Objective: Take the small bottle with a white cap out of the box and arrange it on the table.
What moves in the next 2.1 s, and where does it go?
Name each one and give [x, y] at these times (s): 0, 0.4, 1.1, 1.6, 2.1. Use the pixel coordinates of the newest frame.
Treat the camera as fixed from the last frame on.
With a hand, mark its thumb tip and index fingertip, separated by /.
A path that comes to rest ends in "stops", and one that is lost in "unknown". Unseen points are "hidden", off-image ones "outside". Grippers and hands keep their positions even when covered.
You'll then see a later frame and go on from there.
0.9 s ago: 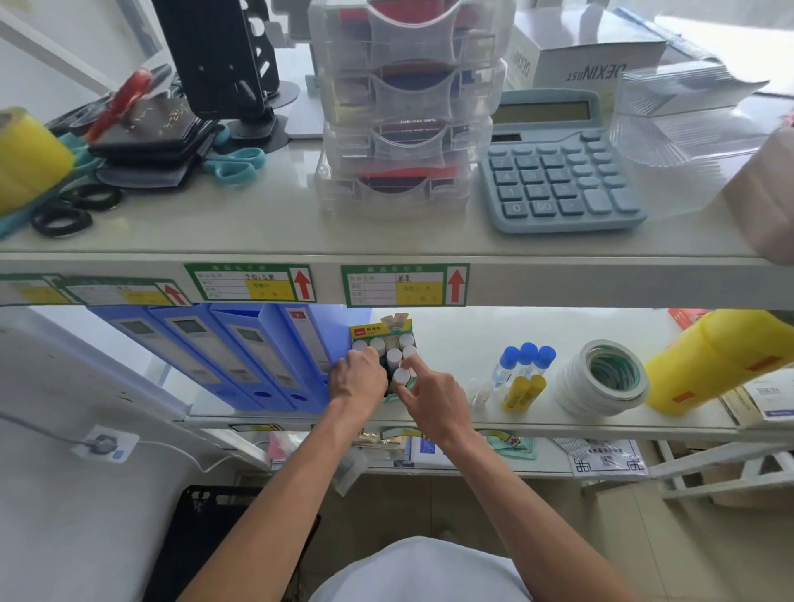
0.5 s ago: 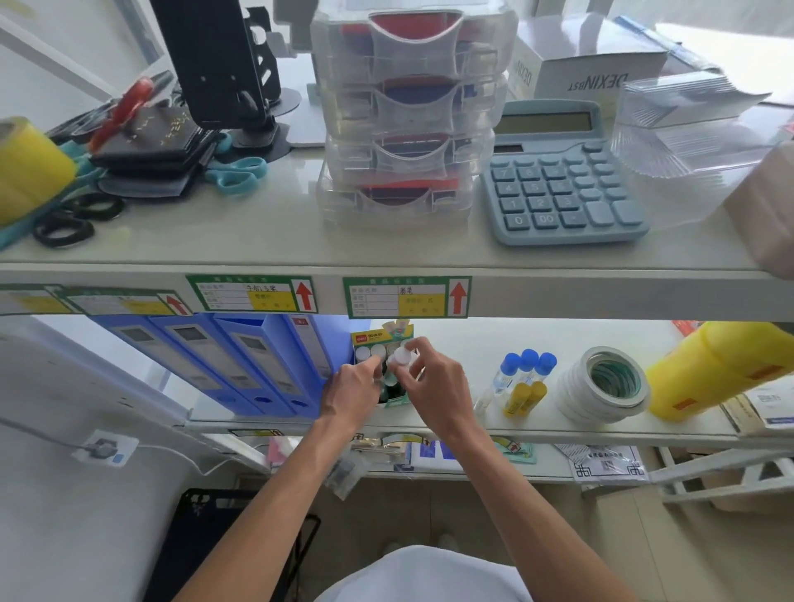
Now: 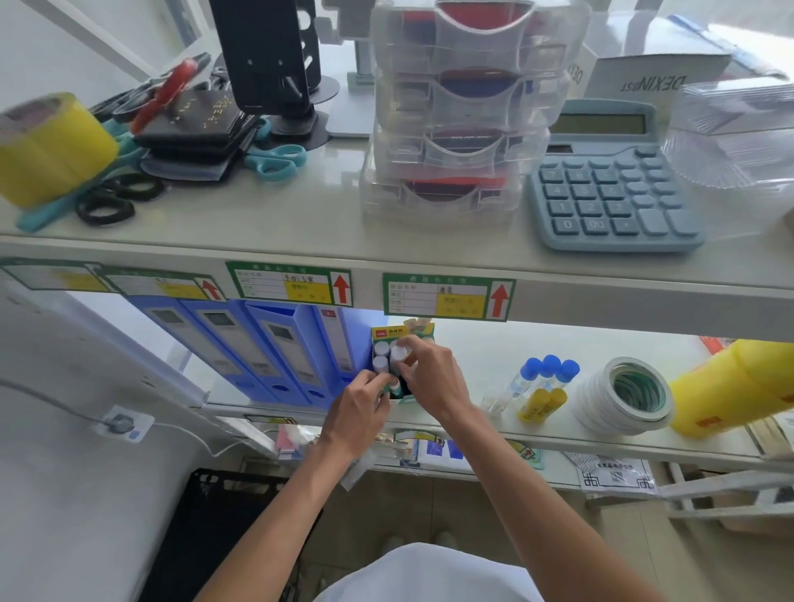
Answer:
display box of glue sticks: [401, 356] [401, 356] [401, 356] [418, 364] [440, 378]
left hand: [386, 391]/[394, 381] [389, 396]/[397, 378] [382, 414]/[384, 392] [397, 416]/[408, 390] [408, 417]/[420, 392]
right hand: [393, 359]/[393, 343] [398, 368]/[398, 362] [407, 379]/[411, 378] [443, 395]/[449, 365] [463, 421]/[467, 380]

